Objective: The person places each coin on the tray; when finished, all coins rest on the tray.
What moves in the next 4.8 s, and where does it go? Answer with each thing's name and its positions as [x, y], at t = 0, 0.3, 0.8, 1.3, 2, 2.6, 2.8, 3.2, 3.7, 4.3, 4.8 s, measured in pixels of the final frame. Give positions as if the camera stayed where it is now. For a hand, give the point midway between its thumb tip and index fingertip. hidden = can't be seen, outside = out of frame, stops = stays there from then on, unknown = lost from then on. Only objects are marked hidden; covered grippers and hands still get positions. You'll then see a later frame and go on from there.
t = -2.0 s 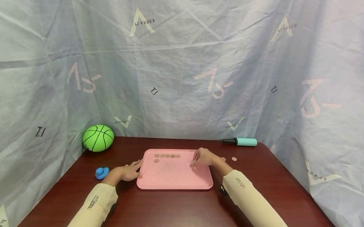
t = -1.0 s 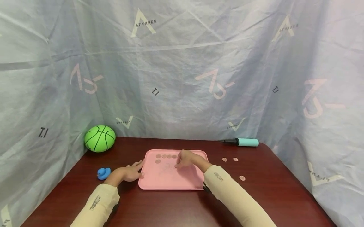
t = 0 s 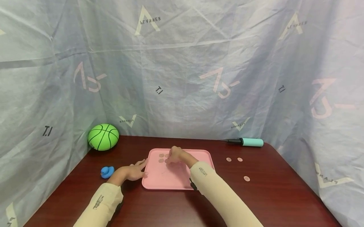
right hand: [169, 163] [169, 162] [169, 162] [177, 160] [196, 155] [217, 154] [221, 154] [228, 157] [229, 159] [227, 160] [225, 162]

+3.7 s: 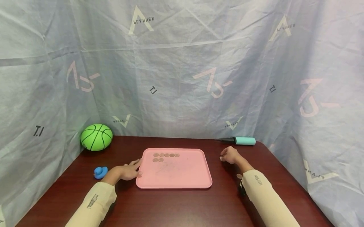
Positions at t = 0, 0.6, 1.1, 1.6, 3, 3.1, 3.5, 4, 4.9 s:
round metal coin: [222, 158] [218, 159] [218, 160] [218, 160] [218, 161] [217, 161] [217, 161] [217, 162] [204, 159]
right hand: [223, 157] [220, 159] [219, 160] [219, 160] [219, 162] [219, 162] [219, 162] [219, 163] [206, 159]

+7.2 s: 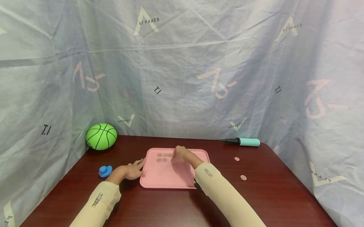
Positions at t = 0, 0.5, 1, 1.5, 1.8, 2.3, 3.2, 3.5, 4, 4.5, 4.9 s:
right hand: [174, 162] [172, 161] [172, 161] [173, 161] [176, 160] [185, 158] [216, 163] [228, 167] [243, 174] [244, 177] [245, 178]

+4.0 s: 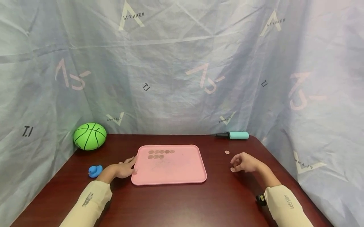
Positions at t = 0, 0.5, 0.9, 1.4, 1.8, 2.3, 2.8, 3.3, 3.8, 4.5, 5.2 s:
round metal coin: [233, 170] [233, 169] [233, 169] [234, 169] [234, 168] [233, 170] [223, 168] [207, 162] [193, 159] [180, 159] [171, 159]
right hand: [233, 167] [234, 169] [235, 170] [236, 170] [236, 170] [236, 172] [226, 170] [211, 164] [196, 160] [182, 160] [174, 159]

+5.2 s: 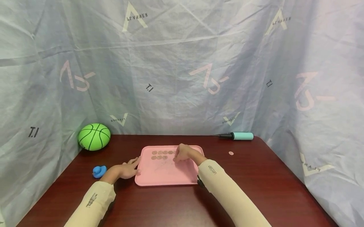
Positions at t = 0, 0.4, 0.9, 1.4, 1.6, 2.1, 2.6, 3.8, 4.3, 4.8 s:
round metal coin: [231, 153] [231, 153] [231, 153] [231, 153] [231, 153] [231, 153] [231, 153] [230, 153] [227, 155] [225, 157]
right hand: [177, 160] [174, 159] [173, 159] [173, 158] [175, 157] [188, 154] [209, 152] [233, 152] [230, 155] [227, 158]

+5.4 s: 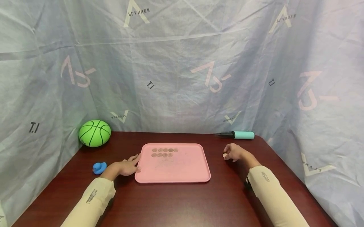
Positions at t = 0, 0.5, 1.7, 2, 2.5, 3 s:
round metal coin: [225, 155] [221, 157] [189, 155] [185, 156] [179, 156] [176, 155]
right hand: [226, 156] [223, 158] [191, 156] [187, 158] [181, 157] [179, 157]

